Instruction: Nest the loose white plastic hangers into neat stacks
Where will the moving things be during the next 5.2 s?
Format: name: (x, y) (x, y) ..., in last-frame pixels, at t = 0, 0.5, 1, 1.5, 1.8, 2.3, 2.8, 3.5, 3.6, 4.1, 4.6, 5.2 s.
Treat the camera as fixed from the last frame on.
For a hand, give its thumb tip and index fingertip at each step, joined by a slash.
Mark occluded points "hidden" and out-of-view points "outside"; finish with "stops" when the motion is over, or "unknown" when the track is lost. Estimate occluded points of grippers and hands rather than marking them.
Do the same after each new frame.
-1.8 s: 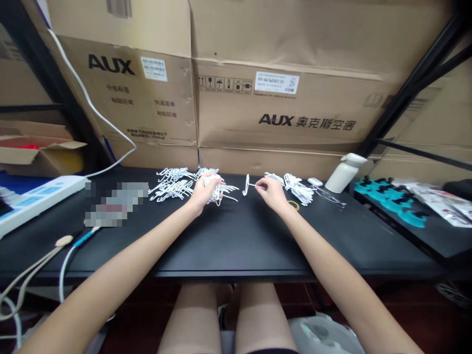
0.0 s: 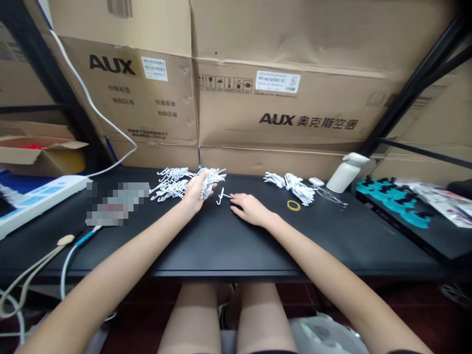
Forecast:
bundle of white plastic hangers: (209, 184) (214, 185) (219, 189) (222, 190) (223, 192) (225, 196) stops
single white plastic hanger: (222, 196) (241, 186) (234, 191) (229, 191) hidden hidden hidden hidden hidden hidden hidden hidden
left hand: (211, 174)/(210, 176) (223, 179)/(215, 175) (230, 185)/(224, 179) (232, 185)/(227, 179) (234, 189)/(227, 182) (234, 186)/(231, 184) (233, 185)/(232, 186) (232, 185)/(232, 188) (231, 185)/(232, 187) (236, 191)/(233, 190) (233, 185)/(232, 186) (232, 186)/(232, 185)
right hand: (233, 207)/(230, 205) (250, 192)/(249, 190) (244, 196)/(245, 193) (242, 194)/(240, 191) (240, 196)/(237, 196) (233, 201)/(232, 207) (233, 201)/(231, 206) (231, 202)/(229, 197) (232, 202)/(229, 196) (230, 208)/(226, 202) (230, 201)/(228, 196) (231, 199)/(228, 200)

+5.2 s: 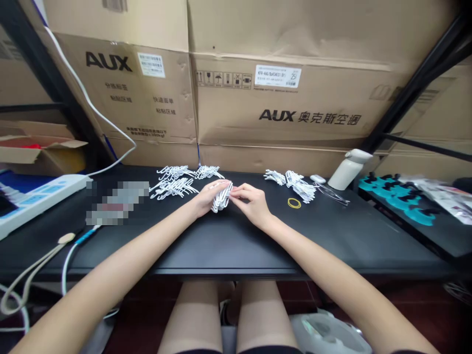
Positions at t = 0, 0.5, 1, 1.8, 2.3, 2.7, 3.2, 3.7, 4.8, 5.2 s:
right hand: (230, 198)/(227, 199) (230, 199)/(226, 199) (232, 196)/(229, 195) (235, 192)/(234, 190) (234, 194)/(233, 192) (235, 194)/(233, 192) (234, 193)/(233, 192) (232, 195)/(231, 194) (233, 194)/(232, 192) (231, 198)/(230, 196)

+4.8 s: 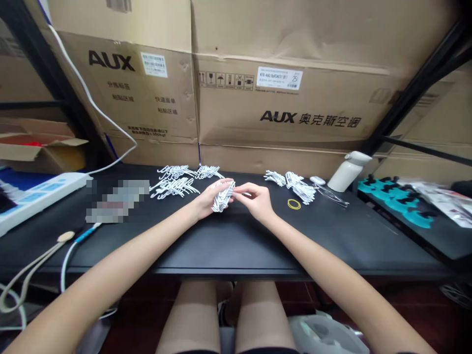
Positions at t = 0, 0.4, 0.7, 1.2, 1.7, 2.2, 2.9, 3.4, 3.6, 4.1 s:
yellow rubber band: hidden hidden hidden (293, 203) (288, 197) (292, 187) (246, 187) (243, 185) (235, 194) (224, 201)
left hand: (231, 184)/(233, 181) (232, 189)/(231, 183) (229, 187)/(228, 185) (224, 182)/(223, 181) (225, 183)/(223, 181) (226, 184)/(224, 181) (228, 185)/(226, 179) (226, 181)/(225, 176) (228, 184)/(228, 179) (227, 182)/(222, 176)
right hand: (234, 194)/(233, 192) (231, 198)/(230, 196) (236, 192)/(234, 190) (290, 197)/(293, 197) (290, 194)/(292, 197) (293, 182)/(293, 184) (243, 193)/(242, 178) (240, 196)/(239, 177) (231, 200)/(233, 187) (220, 204)/(227, 210)

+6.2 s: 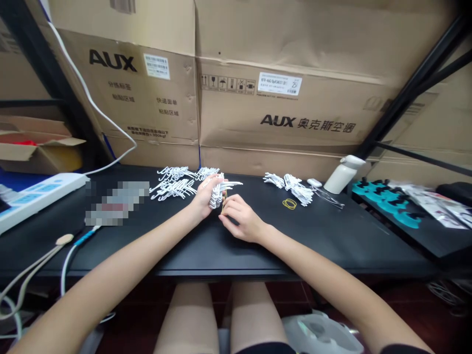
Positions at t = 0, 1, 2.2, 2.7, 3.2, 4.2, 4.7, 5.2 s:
bundle of white plastic hangers: (219, 192) (218, 192) (232, 204) (233, 203) (234, 209) (240, 206) stops
yellow rubber band: (223, 204) (230, 198) (242, 198) (244, 195) hidden hidden hidden hidden
left hand: (224, 181)/(220, 176) (226, 181)/(225, 180) (237, 196)/(243, 189) (243, 201)/(240, 191) (244, 219)/(241, 202) (243, 223)/(245, 206) (243, 220)/(245, 203) (241, 212)/(240, 206)
right hand: (222, 219)/(220, 220) (236, 201)/(226, 182) (265, 173)/(238, 188) (251, 184)/(250, 179) (236, 201)/(237, 192) (233, 205)/(237, 206) (234, 207)/(238, 202) (245, 192)/(241, 190)

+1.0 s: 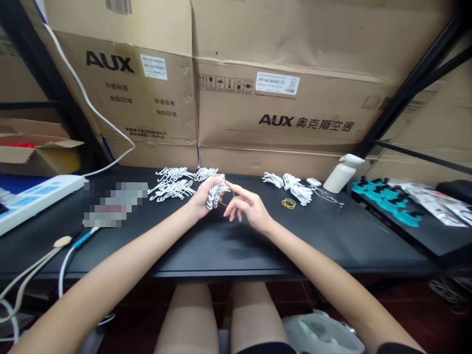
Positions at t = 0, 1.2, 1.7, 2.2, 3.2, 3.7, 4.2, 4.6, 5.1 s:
bundle of white plastic hangers: (216, 193) (229, 204) (231, 203) (232, 209) (238, 206) (239, 204) (237, 204) (232, 201) (232, 200)
yellow rubber band: (227, 199) (240, 198) (242, 195) hidden hidden hidden hidden hidden hidden
left hand: (224, 181)/(223, 180) (235, 196)/(241, 189) (241, 201)/(238, 191) (243, 219)/(239, 202) (241, 223)/(243, 206) (241, 220)/(243, 203) (239, 212)/(238, 206) (237, 204)/(237, 196) (231, 205)/(236, 194)
right hand: (233, 201)/(223, 183) (263, 173)/(236, 188) (249, 184)/(248, 179) (234, 201)/(235, 192) (231, 205)/(235, 206) (232, 207)/(236, 202) (243, 192)/(239, 191) (240, 198)/(238, 196) (237, 200)/(236, 199)

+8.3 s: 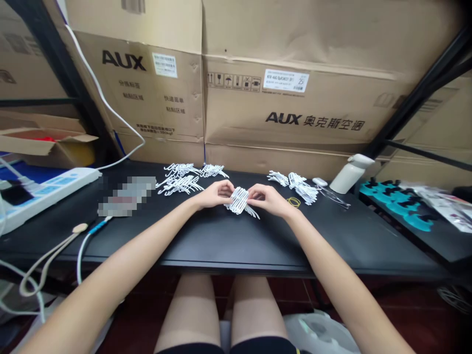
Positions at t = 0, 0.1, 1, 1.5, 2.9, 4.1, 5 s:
left hand: (236, 205)/(233, 194) (235, 204)/(233, 194) (235, 205)/(234, 194) (237, 205)/(234, 194) (244, 204)/(243, 199) (239, 207)/(242, 195) (241, 202)/(243, 195)
right hand: (246, 202)/(249, 202) (247, 202)/(249, 203) (247, 203)/(249, 205) (247, 202)/(249, 204) (246, 188)/(248, 188) (248, 189)/(244, 189) (243, 198)/(245, 199)

